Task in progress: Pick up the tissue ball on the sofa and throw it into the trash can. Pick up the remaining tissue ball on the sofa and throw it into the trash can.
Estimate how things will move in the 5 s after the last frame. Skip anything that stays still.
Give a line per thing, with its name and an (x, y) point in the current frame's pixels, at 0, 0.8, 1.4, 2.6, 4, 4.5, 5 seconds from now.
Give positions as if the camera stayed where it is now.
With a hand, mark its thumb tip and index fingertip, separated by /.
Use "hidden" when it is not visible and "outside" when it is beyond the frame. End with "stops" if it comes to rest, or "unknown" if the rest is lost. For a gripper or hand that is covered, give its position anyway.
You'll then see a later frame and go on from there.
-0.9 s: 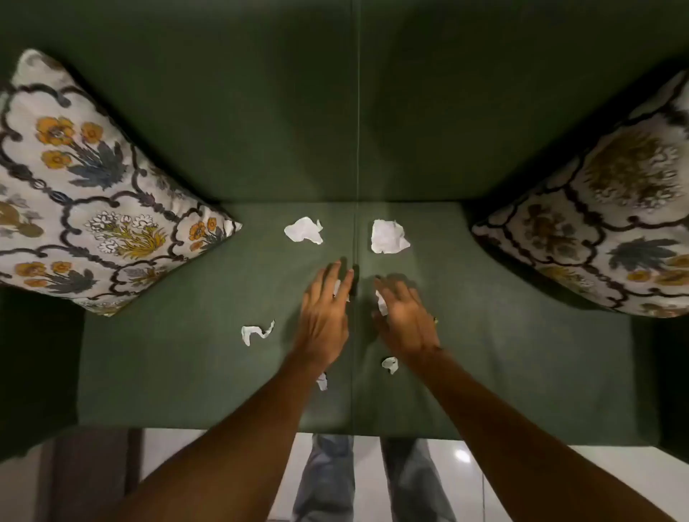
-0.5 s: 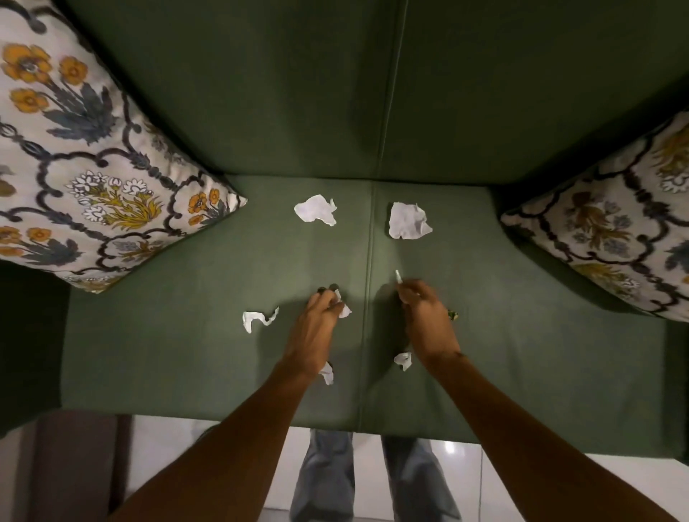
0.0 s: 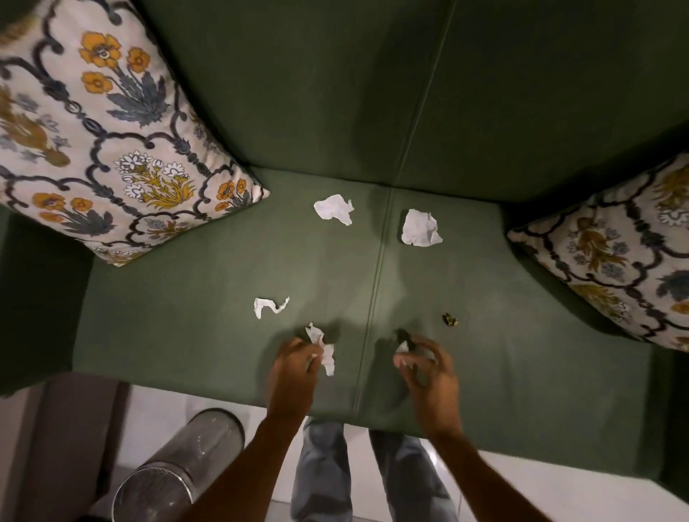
small white tissue scrap: (314, 335) (252, 409) outside hidden hidden hidden hidden
small white tissue scrap: (328, 361) (266, 407) hidden hidden hidden hidden hidden
small white tissue ball: (403, 349) (298, 376) outside hidden hidden hidden hidden
curled white tissue strip: (268, 305) (268, 305) (268, 305) (268, 305) (336, 260) (346, 230) (320, 280)
crumpled white tissue: (335, 209) (335, 209) (335, 209) (335, 209) (335, 209) (339, 208) (320, 265)
squarish crumpled white tissue: (420, 228) (420, 228) (420, 228) (420, 228) (420, 228) (420, 225) (358, 272)
small dark gold wrapper: (450, 320) (450, 320) (450, 320) (450, 320) (404, 290) hidden hidden
left hand: (314, 354)/(319, 355) (257, 404)/(253, 399) outside (165, 446)/(147, 435) (326, 263)/(334, 253) (337, 224)/(347, 225) (308, 272)/(313, 257)
right hand: (396, 362)/(393, 352) (294, 392)/(288, 385) outside (218, 438)/(219, 402) (390, 294)/(400, 279) (401, 245)/(405, 239) (349, 277)/(349, 275)

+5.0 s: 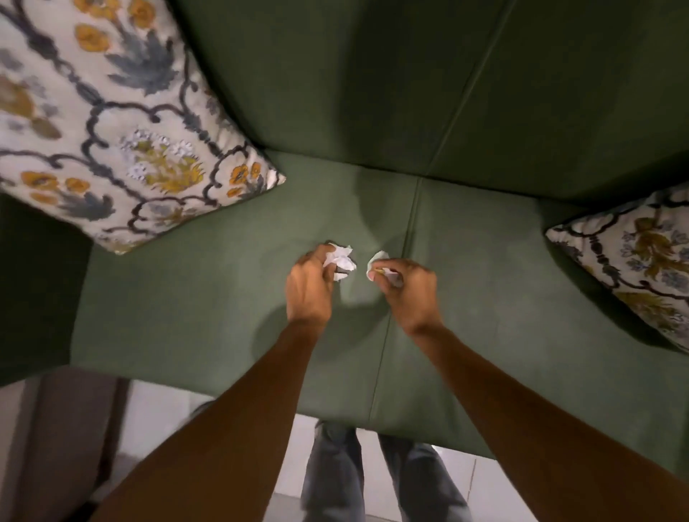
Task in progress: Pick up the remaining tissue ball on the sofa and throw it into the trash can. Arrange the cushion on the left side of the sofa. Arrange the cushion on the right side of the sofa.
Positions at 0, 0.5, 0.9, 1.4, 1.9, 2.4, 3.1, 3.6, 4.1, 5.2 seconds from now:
curled white tissue strip: (339, 274) (238, 394) hidden hidden hidden hidden hidden hidden hidden hidden
crumpled white tissue: (340, 258) (226, 406) outside hidden hidden hidden hidden hidden hidden hidden
squarish crumpled white tissue: (381, 268) (256, 398) (169, 501) hidden hidden hidden hidden hidden hidden hidden
floral cushion: (113, 118) (113, 118) (113, 118) (113, 118) (113, 118) (113, 118) (184, 75) (223, 111) stops
floral cushion: (641, 258) (641, 258) (641, 258) (641, 258) (641, 258) (641, 258) (641, 258) (641, 258) (641, 258) outside
left hand: (329, 267)/(334, 249) (210, 415)/(215, 404) outside/(146, 520) outside (119, 477)/(117, 467) (148, 301)/(151, 291) (73, 117)/(91, 123) (205, 226)/(205, 247) (457, 277)/(421, 257) (674, 235)/(576, 207)
right hand: (373, 273)/(372, 272) (249, 407)/(246, 404) (158, 512)/(160, 518) outside/(140, 509) (158, 481)/(163, 446) (168, 289)/(236, 244) (180, 146)/(268, 128) (256, 221)/(341, 197) (492, 309)/(561, 310) outside

